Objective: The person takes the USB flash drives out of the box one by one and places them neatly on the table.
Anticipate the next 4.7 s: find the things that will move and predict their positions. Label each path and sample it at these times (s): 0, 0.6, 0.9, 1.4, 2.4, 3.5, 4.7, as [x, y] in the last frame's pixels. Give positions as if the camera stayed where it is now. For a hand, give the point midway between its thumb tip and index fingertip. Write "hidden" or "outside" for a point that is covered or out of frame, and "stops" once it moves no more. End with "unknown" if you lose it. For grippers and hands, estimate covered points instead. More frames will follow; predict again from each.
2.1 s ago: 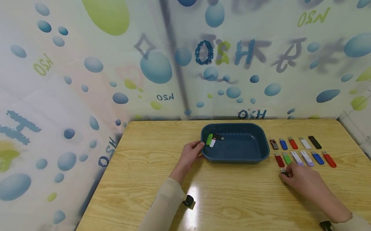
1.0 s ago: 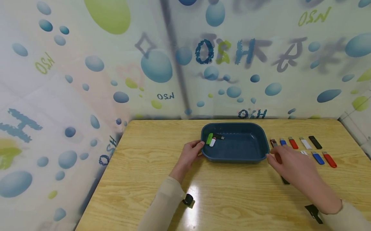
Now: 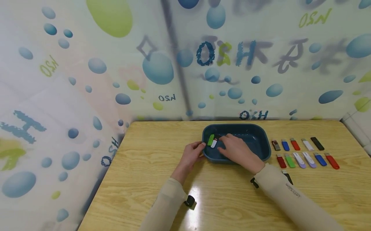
white and red USB flash drive: [214, 143] [214, 143] [214, 143] [217, 144] [217, 143] [241, 143] [281, 153]
right hand: [216, 145] [212, 145] [210, 145] [213, 144] [216, 145] [236, 143] [276, 153]

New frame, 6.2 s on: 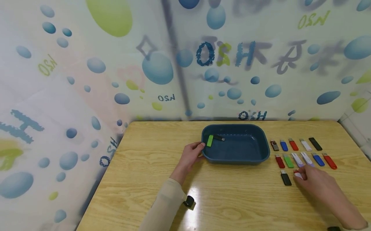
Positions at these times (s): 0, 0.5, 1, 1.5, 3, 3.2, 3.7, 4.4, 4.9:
right hand: [296, 176] [295, 177] [295, 178] [295, 176] [232, 145] [223, 143] [212, 141] [207, 141] [205, 143]

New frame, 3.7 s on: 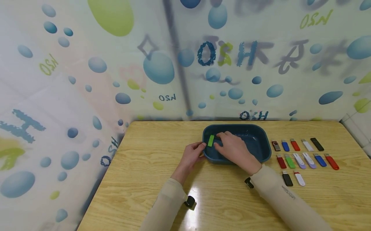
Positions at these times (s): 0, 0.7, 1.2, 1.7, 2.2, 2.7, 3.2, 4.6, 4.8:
green USB flash drive: [210, 141] [211, 141] [210, 143] [209, 142] [210, 141] [211, 140] [216, 137] [256, 143] [264, 146]
right hand: [213, 141] [208, 141] [206, 143] [207, 141] [210, 143] [210, 143] [215, 140] [251, 145] [258, 147]

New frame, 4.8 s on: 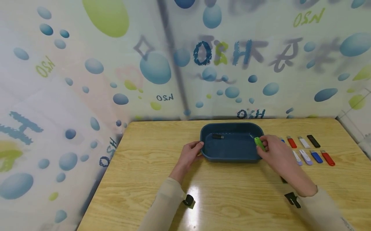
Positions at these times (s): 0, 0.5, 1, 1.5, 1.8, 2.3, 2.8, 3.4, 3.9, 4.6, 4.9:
green USB flash drive: [260, 144] [284, 150] [304, 162] [308, 173] [307, 173] [310, 177] stops
right hand: [255, 145] [281, 152] [302, 165] [306, 176] [305, 176] unknown

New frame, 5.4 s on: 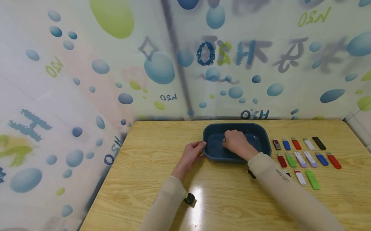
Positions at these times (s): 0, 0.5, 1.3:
small black USB flash drive: [224, 140] [234, 136] [259, 138]
right hand: [224, 143] [230, 139] [253, 141]

